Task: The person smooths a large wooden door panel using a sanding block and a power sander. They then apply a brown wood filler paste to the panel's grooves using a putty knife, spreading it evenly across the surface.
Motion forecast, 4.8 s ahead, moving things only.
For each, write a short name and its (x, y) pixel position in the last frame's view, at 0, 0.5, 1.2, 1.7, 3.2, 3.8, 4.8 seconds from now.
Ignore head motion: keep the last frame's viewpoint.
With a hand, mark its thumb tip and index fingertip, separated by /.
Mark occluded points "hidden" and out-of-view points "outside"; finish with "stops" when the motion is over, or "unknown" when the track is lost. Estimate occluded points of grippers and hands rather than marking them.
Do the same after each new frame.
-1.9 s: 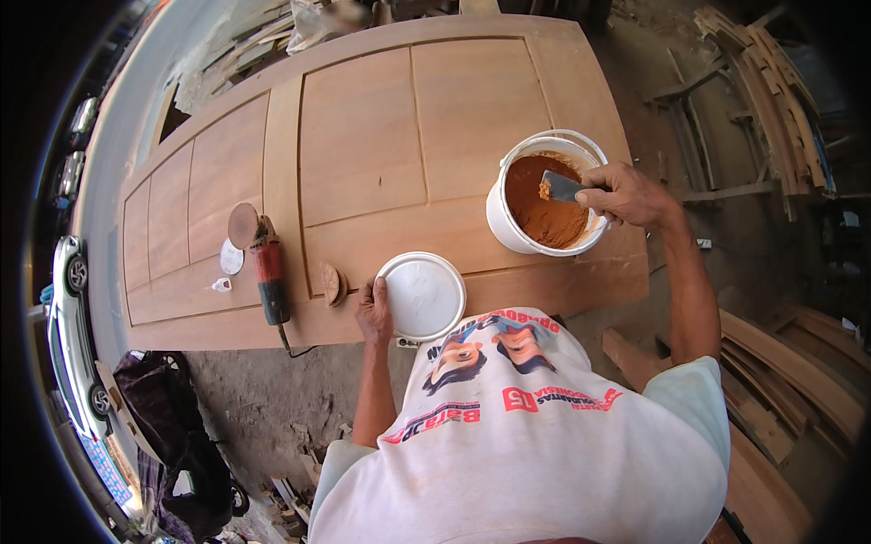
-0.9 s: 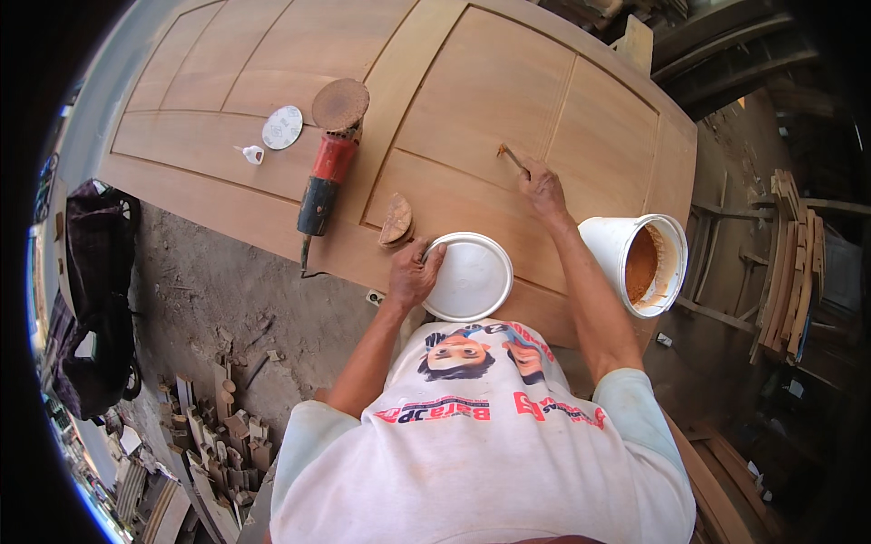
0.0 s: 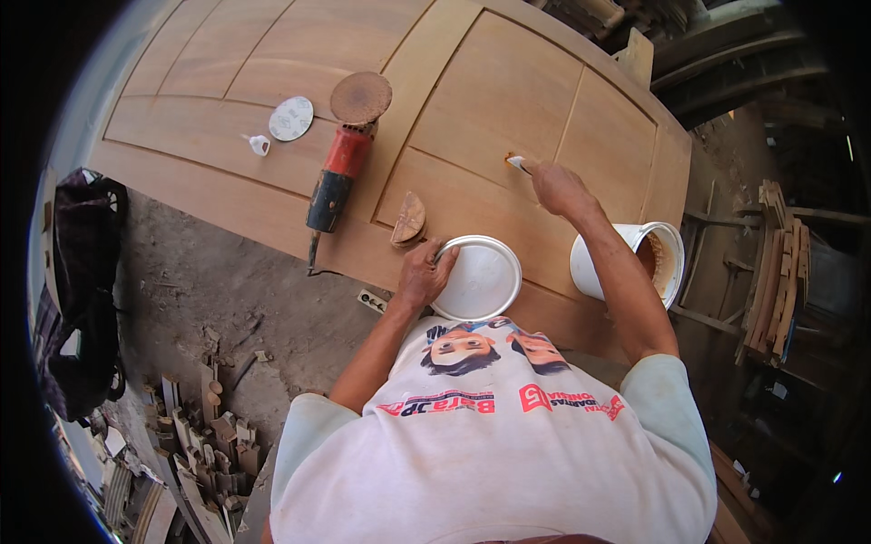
right hand: (543, 178)/(528, 165) (537, 183)/(517, 163) (531, 182)/(527, 183) (529, 188)/(524, 177) (536, 159)/(535, 162) (527, 170)/(527, 175) (535, 160)/(531, 165)

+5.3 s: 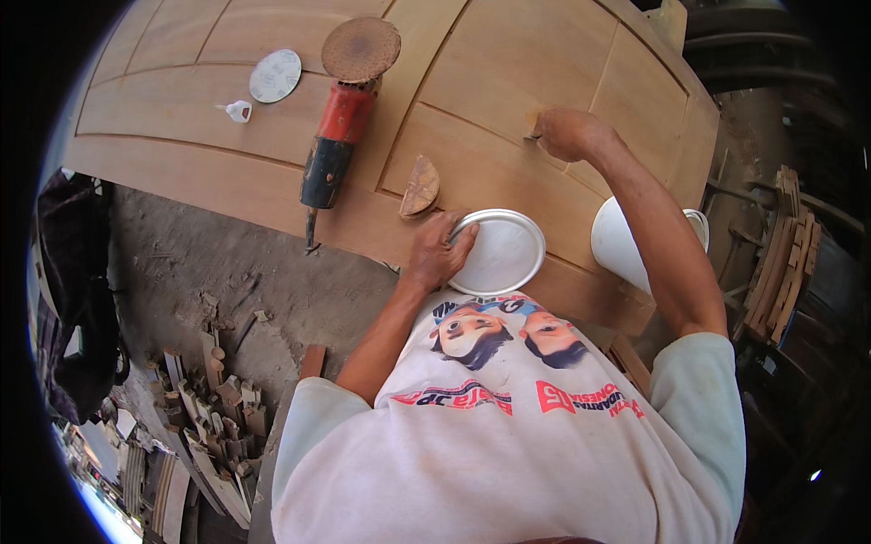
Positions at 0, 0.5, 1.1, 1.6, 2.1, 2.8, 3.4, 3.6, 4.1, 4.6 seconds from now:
putty knife with wooden handle: (535, 136) (556, 105) (541, 135) (689, 237) (655, 314) (676, 283) (657, 254) (653, 258) (678, 255) (662, 251)
round white bucket lid: (497, 252) (499, 252) (497, 253) (490, 251) (480, 243) stops
left hand: (473, 229)/(470, 218) (477, 228)/(474, 217) (472, 228)/(468, 218) (462, 224)/(459, 217) (453, 212)/(452, 206) (454, 212)/(448, 207) stops
right hand: (551, 134)/(549, 136) (565, 118)/(561, 118) (557, 139)/(554, 138) (690, 256)/(687, 232) (650, 337)/(660, 315) (683, 289)/(684, 293) (670, 267)/(668, 266) (667, 267)/(665, 270) (687, 270)/(684, 268) (671, 265)/(671, 264)

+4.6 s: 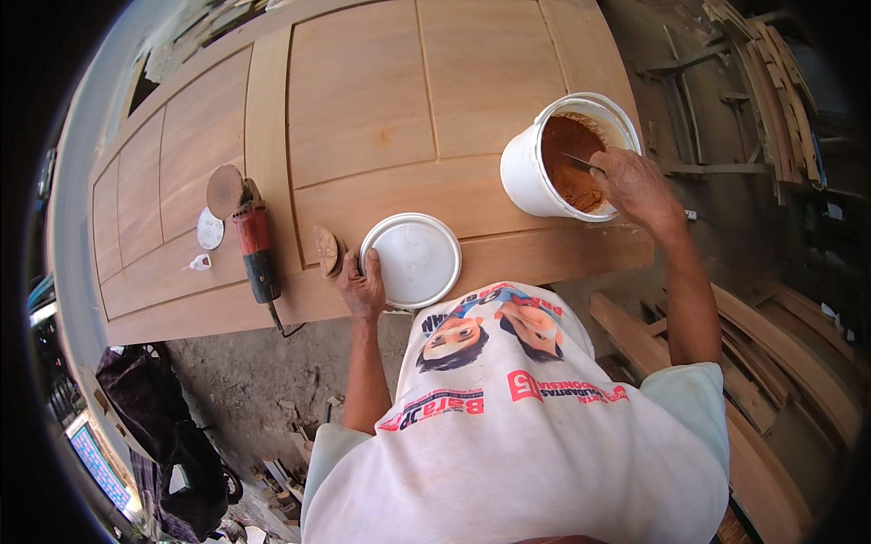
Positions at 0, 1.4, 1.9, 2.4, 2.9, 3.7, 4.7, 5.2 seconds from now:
putty knife with wooden handle: (582, 162) (605, 201) (484, 158) (416, 130) (416, 143) (399, 139) (413, 132) (413, 136)
left hand: (370, 250)/(368, 247) (387, 250)/(382, 246) (388, 252)/(382, 245) (392, 253)/(385, 244) stops
right hand: (600, 169)/(604, 168) (614, 201)/(618, 204) (486, 158)/(478, 156) (429, 141)/(417, 124) (423, 153)/(417, 132) (405, 154)/(409, 140) (423, 140)/(423, 132) (421, 139)/(432, 140)

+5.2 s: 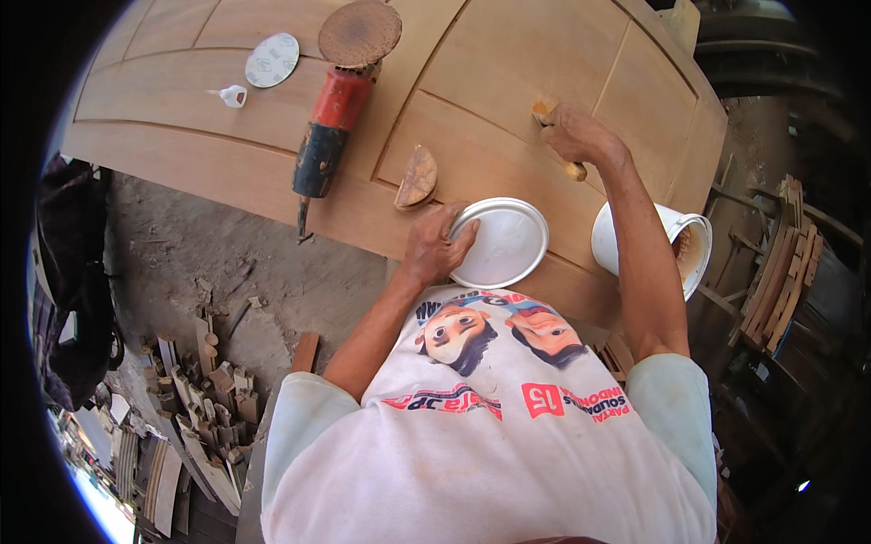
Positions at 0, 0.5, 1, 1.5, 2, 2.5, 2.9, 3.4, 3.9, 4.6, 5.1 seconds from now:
putty knife with wooden handle: (551, 126) (551, 125) (563, 124) (553, 131) (554, 137) (560, 129) (552, 117) (552, 133) (544, 149) (668, 319) (638, 323)
round white bucket lid: (498, 242) (498, 241) (499, 241) (501, 242) (500, 242) (499, 241) (501, 242) (500, 242) (499, 242) (500, 246) (482, 233)
left hand: (472, 224)/(468, 209) (476, 224)/(472, 209) (477, 225)/(473, 209) (480, 226)/(473, 209) (477, 224)/(471, 209) (474, 225)/(470, 210) (478, 225)/(470, 208) (475, 225)/(471, 210) (475, 226)/(469, 210) (479, 226)/(472, 212) (457, 206)/(450, 194)
right hand: (558, 136)/(563, 142) (558, 133)/(569, 139) (568, 132)/(559, 130) (555, 144)/(552, 124) (556, 144)/(556, 131) (559, 146)/(562, 135) (549, 130)/(552, 128) (553, 147)/(558, 150) (546, 159)/(552, 157) (662, 328)/(677, 306) (631, 334)/(644, 313)

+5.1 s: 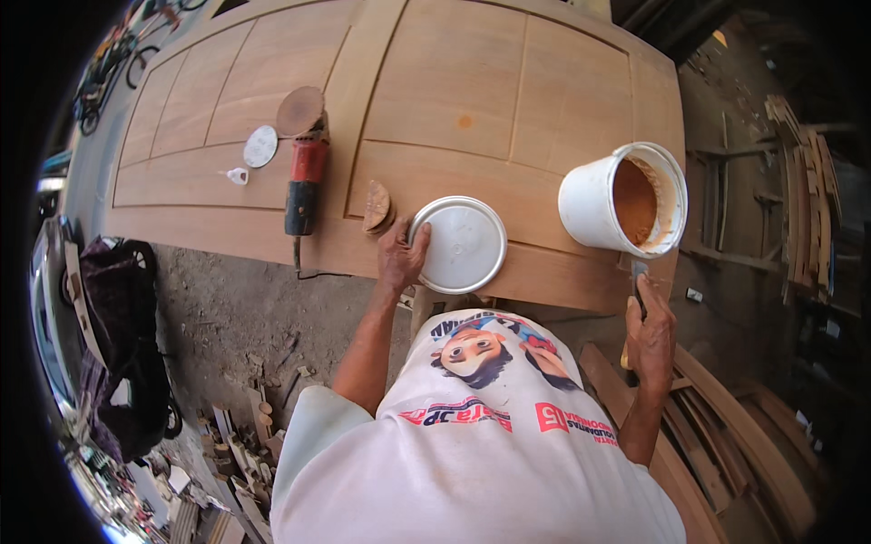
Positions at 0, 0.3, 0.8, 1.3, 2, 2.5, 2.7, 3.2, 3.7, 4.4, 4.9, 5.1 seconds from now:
putty knife with wooden handle: (638, 288) (653, 279) (682, 224) (699, 261) (681, 254) (693, 265) (694, 240) (698, 213) (698, 221) (698, 236) stops
round white bucket lid: (457, 245) (451, 236) (451, 233) (480, 222) (543, 242) (638, 231) (644, 213) (642, 196) (643, 205) (640, 210) (627, 204) (623, 206)
left hand: (427, 225)/(421, 218) (425, 216)/(419, 211) (421, 216)/(418, 212) (436, 206)/(448, 207) (499, 235)/(512, 230) (632, 197)/(627, 183) (640, 178)/(631, 164) (635, 155)/(625, 152) (627, 164)/(625, 159) (652, 174)/(652, 155) (663, 162)/(644, 150) (665, 166)/(640, 152)
right hand: (633, 302)/(642, 277) (656, 293)/(656, 281) (686, 236)/(686, 239) (698, 276)/(690, 275) (675, 268)/(671, 254) (688, 262)/(683, 259) (685, 241)/(679, 242) (684, 217)/(686, 230) (680, 221)/(676, 228) (678, 220)/(669, 222) stops

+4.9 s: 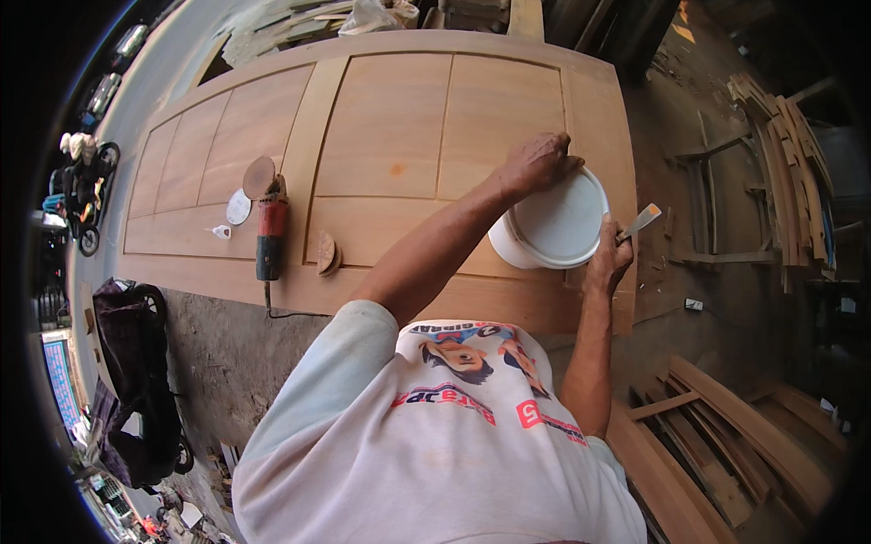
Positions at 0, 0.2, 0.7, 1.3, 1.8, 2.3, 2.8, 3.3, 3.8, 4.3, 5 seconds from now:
putty knife with wooden handle: (634, 226) (633, 225) (665, 184) (635, 186) (636, 190) (624, 164) (623, 135) (621, 134) (611, 123) (623, 131) (282, 333)
left hand: (578, 163)/(559, 156) (583, 167)/(560, 160) (581, 165)/(556, 151) (630, 139)/(601, 130) (614, 171)/(596, 171) (575, 197)/(547, 139) (582, 192)/(557, 154) (570, 222)/(547, 178) (390, 358)/(393, 362) (376, 405)/(376, 406) (286, 417)/(294, 418)
right hand: (610, 216)/(601, 223) (609, 218)/(600, 218) (648, 179)/(637, 188) (624, 186)/(611, 196) (625, 187)/(616, 195) (614, 168)/(606, 178) (613, 140)/(616, 149) (608, 135)/(614, 139) (601, 132)/(608, 136) (614, 132)/(627, 139) (280, 344)/(292, 340)

